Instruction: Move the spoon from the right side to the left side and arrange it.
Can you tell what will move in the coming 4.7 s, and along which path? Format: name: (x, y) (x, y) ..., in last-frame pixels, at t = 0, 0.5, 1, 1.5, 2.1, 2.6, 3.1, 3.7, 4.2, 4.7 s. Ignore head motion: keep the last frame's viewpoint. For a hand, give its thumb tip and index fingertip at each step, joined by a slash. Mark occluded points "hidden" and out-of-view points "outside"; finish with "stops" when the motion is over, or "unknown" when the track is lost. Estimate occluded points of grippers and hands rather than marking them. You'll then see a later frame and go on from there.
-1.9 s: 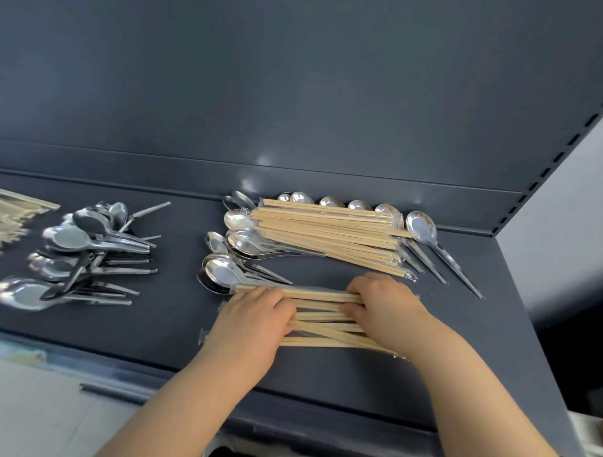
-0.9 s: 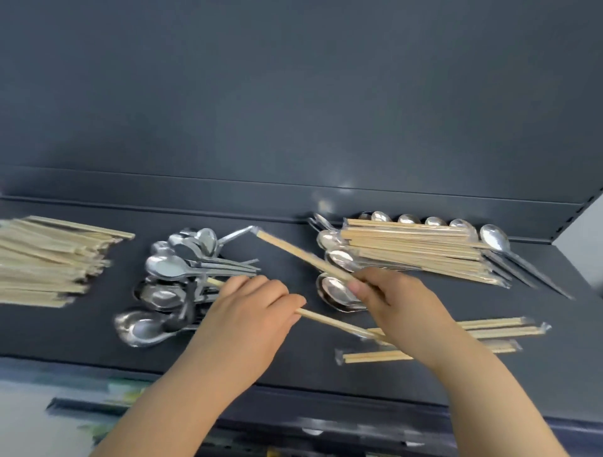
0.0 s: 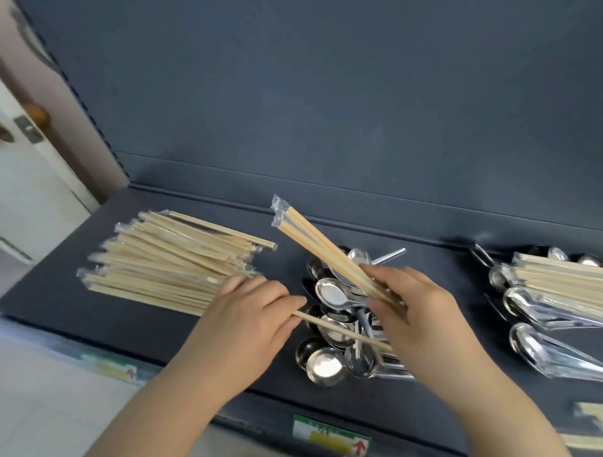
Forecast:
bunch of wrapped chopsticks: (337, 259) (181, 216) (181, 235) hidden hidden hidden hidden hidden hidden hidden
wrapped chopstick pair: (301, 315) (164, 252) (150, 258) hidden hidden hidden hidden hidden hidden hidden
pair of steel spoons: hidden hidden hidden hidden hidden hidden (555, 356) (585, 358) outside outside
steel spoon: hidden hidden hidden hidden hidden hidden hidden (493, 348) (522, 358) (520, 312)
left hand: (298, 319)/(302, 307) (142, 252)/(159, 243) (124, 272)/(139, 261) (155, 320)/(168, 303) outside (535, 370)/(527, 353) (540, 327)/(527, 311) (545, 361)/(517, 337) (545, 347)/(540, 351) (576, 331)/(572, 340)
right hand: (368, 301)/(351, 269) (205, 247)/(195, 218) (191, 248)/(192, 230) (208, 313)/(205, 294) outside outside (597, 370)/(580, 353) outside outside outside

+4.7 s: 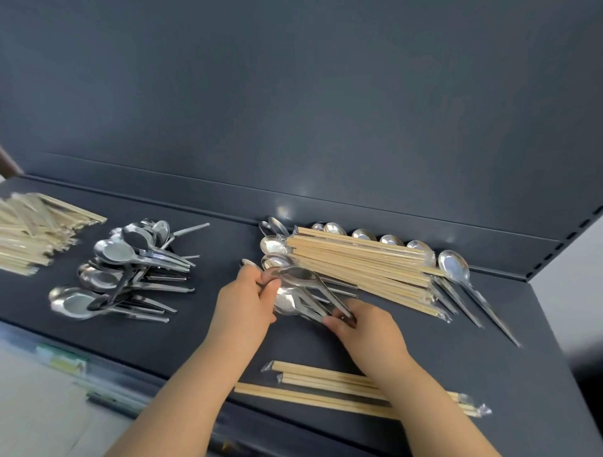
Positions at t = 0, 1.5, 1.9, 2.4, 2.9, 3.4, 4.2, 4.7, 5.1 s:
bunch of wrapped chopsticks: (363, 385) (363, 385) (363, 385) (363, 385) (361, 386) (365, 336) (351, 292) (188, 238) (57, 222)
wrapped chopstick pair: (330, 402) (330, 402) (330, 402) (330, 402) (330, 402) (341, 335) (331, 330) (157, 275) (28, 255)
pair of steel spoons: (318, 290) (153, 248) (153, 246) hidden hidden hidden hidden hidden hidden
steel spoon: (287, 275) (157, 273) (157, 265) (144, 262) (144, 262) (144, 262) (144, 262) hidden hidden
left hand: (276, 277)/(269, 284) (101, 248)/(110, 244) (85, 241)/(99, 233) (178, 283)/(175, 272) (312, 324)/(317, 309) (304, 355)/(312, 333) (277, 353)/(302, 337) (146, 276)/(157, 273) (15, 255)/(36, 255)
right hand: (323, 313)/(333, 320) (166, 256)/(177, 269) (163, 263)/(172, 263) (214, 269)/(226, 262) (346, 400)/(352, 361) (365, 339)/(368, 329) (365, 306)/(369, 303) (207, 252)/(201, 252) (74, 239)/(65, 236)

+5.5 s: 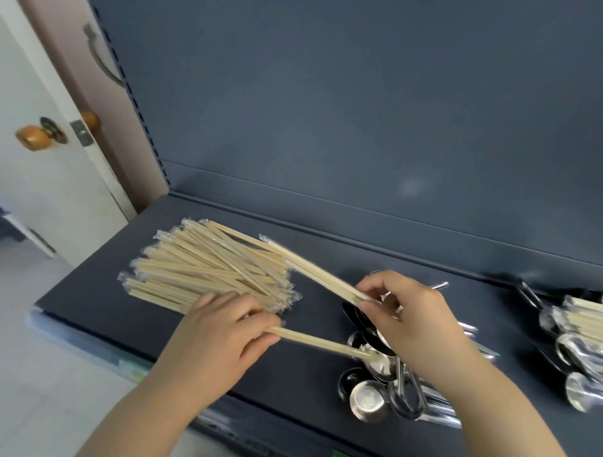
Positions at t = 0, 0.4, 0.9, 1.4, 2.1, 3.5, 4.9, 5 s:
bunch of wrapped chopsticks: (327, 279) (268, 251) (222, 259) (205, 267) hidden hidden hidden hidden
wrapped chopstick pair: (287, 335) (217, 287) (193, 281) hidden hidden hidden hidden hidden
left hand: (276, 335)/(278, 327) (197, 298)/(205, 279) (174, 295)/(186, 278) (179, 305)/(191, 288) outside/(382, 438) outside (585, 391)/outside (557, 379)/outside
right hand: (357, 305)/(355, 302) (285, 274)/(269, 261) (217, 254)/(220, 252) (225, 290)/(234, 283) outside outside outside outside

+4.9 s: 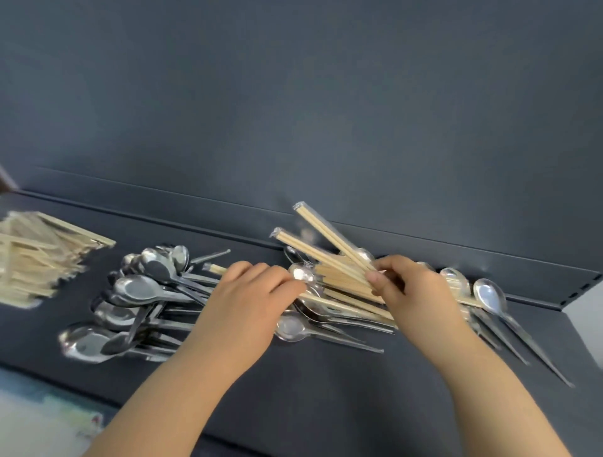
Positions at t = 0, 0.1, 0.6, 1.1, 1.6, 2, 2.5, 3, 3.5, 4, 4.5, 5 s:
bunch of wrapped chopsticks: (347, 258) (314, 256) (77, 221) outside hidden hidden hidden hidden hidden hidden hidden hidden
wrapped chopstick pair: (311, 298) (283, 294) (52, 265) outside hidden hidden hidden hidden hidden hidden hidden hidden
pair of steel spoons: hidden hidden hidden hidden hidden hidden (324, 336) (332, 336) (329, 346) (343, 312) (212, 293) (153, 300)
steel spoon: hidden hidden hidden hidden hidden hidden hidden (277, 310) (275, 320) (248, 304) (149, 257) (146, 261)
left hand: (261, 318)/(298, 292) (240, 310)/(273, 287) (23, 275)/(38, 256) outside (16, 240)/(45, 239) (141, 279)/(168, 277) (276, 342)/(285, 340) (265, 299)/(268, 295) (275, 296)/(269, 299) (207, 298)/(205, 299) (122, 240)/(135, 234) (127, 245)/(142, 244)
right hand: (368, 270)/(368, 268) (334, 268)/(336, 264) (99, 256)/(83, 239) (0, 229)/(9, 223) (59, 253)/(58, 244) (214, 298)/(209, 286) (360, 336)/(355, 330) (377, 342)/(374, 349) (335, 361)/(357, 364) (364, 335)/(370, 360) (238, 314)/(244, 340) (178, 312)/(186, 321)

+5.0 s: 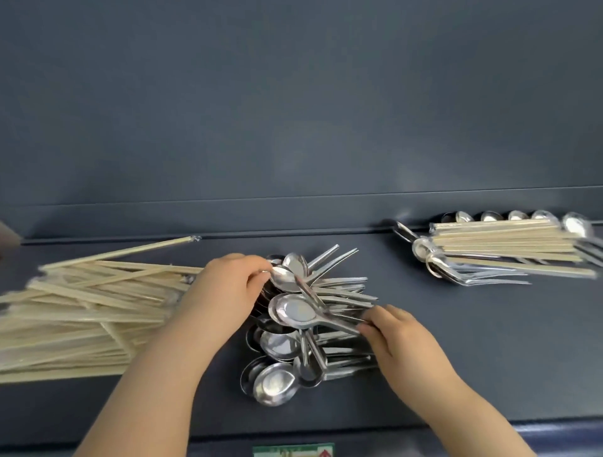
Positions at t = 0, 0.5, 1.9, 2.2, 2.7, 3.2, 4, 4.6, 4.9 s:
pair of steel spoons: (325, 316) (317, 339) hidden hidden hidden hidden hidden hidden hidden
pair of steel spoons: hidden hidden (572, 276) (572, 276) (564, 278) (586, 268) (583, 232) (352, 287) (343, 299)
steel spoon: hidden hidden hidden hidden (451, 263) (486, 295) (463, 257) (275, 290) (281, 277)
left hand: (264, 267)/(273, 261) (240, 290)/(248, 283) (518, 315)/(524, 307) (492, 322)/(498, 309) (450, 264)/(439, 254) (464, 268)/(460, 243) (414, 258)/(437, 224) (239, 291)/(245, 276) (268, 280)/(256, 253)
right hand: (359, 320)/(361, 327) (364, 340)/(328, 315) (575, 286)/(549, 273) (518, 271)/(502, 268) (523, 285)/(517, 280) (546, 293)/(552, 300) (517, 256)/(527, 266) (373, 299)/(374, 309) (379, 311)/(380, 322)

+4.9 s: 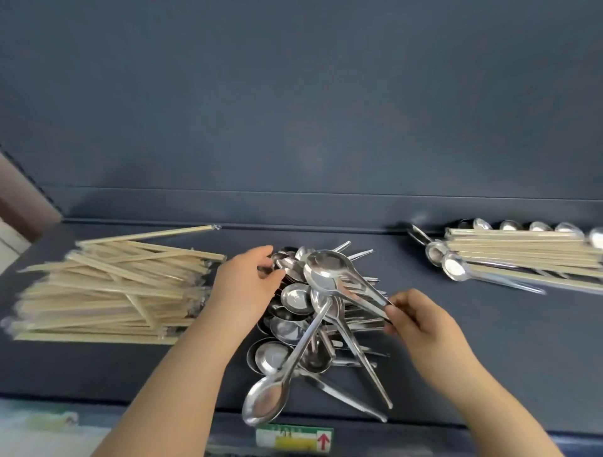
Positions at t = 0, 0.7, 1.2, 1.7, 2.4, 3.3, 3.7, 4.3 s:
pair of steel spoons: (351, 283) (323, 295) (321, 300) (339, 284) (331, 280) hidden hidden hidden
large steel spoon: (289, 365) (289, 369) (290, 362) (324, 338) hidden hidden hidden hidden
steel spoon: (485, 277) (485, 277) (485, 277) (485, 277) (485, 277) (485, 277) (485, 277) (549, 273)
steel spoon: (439, 253) (439, 253) (439, 253) (439, 253) (439, 253) (439, 253) (439, 253) (452, 256)
left hand: (281, 268)/(271, 243) (271, 353)/(267, 338) (270, 375)/(257, 353) (292, 322)/(291, 321) (322, 326)/(316, 293) (336, 314)/(322, 277) (447, 305)/(424, 271) (446, 256)/(437, 233)
right hand: (387, 306)/(387, 316) (358, 304)/(355, 310) (358, 306)/(355, 313) (385, 288)/(379, 297) (370, 274)/(362, 266) (351, 266)/(337, 252) (473, 288)/(460, 269) (568, 289)/(564, 292)

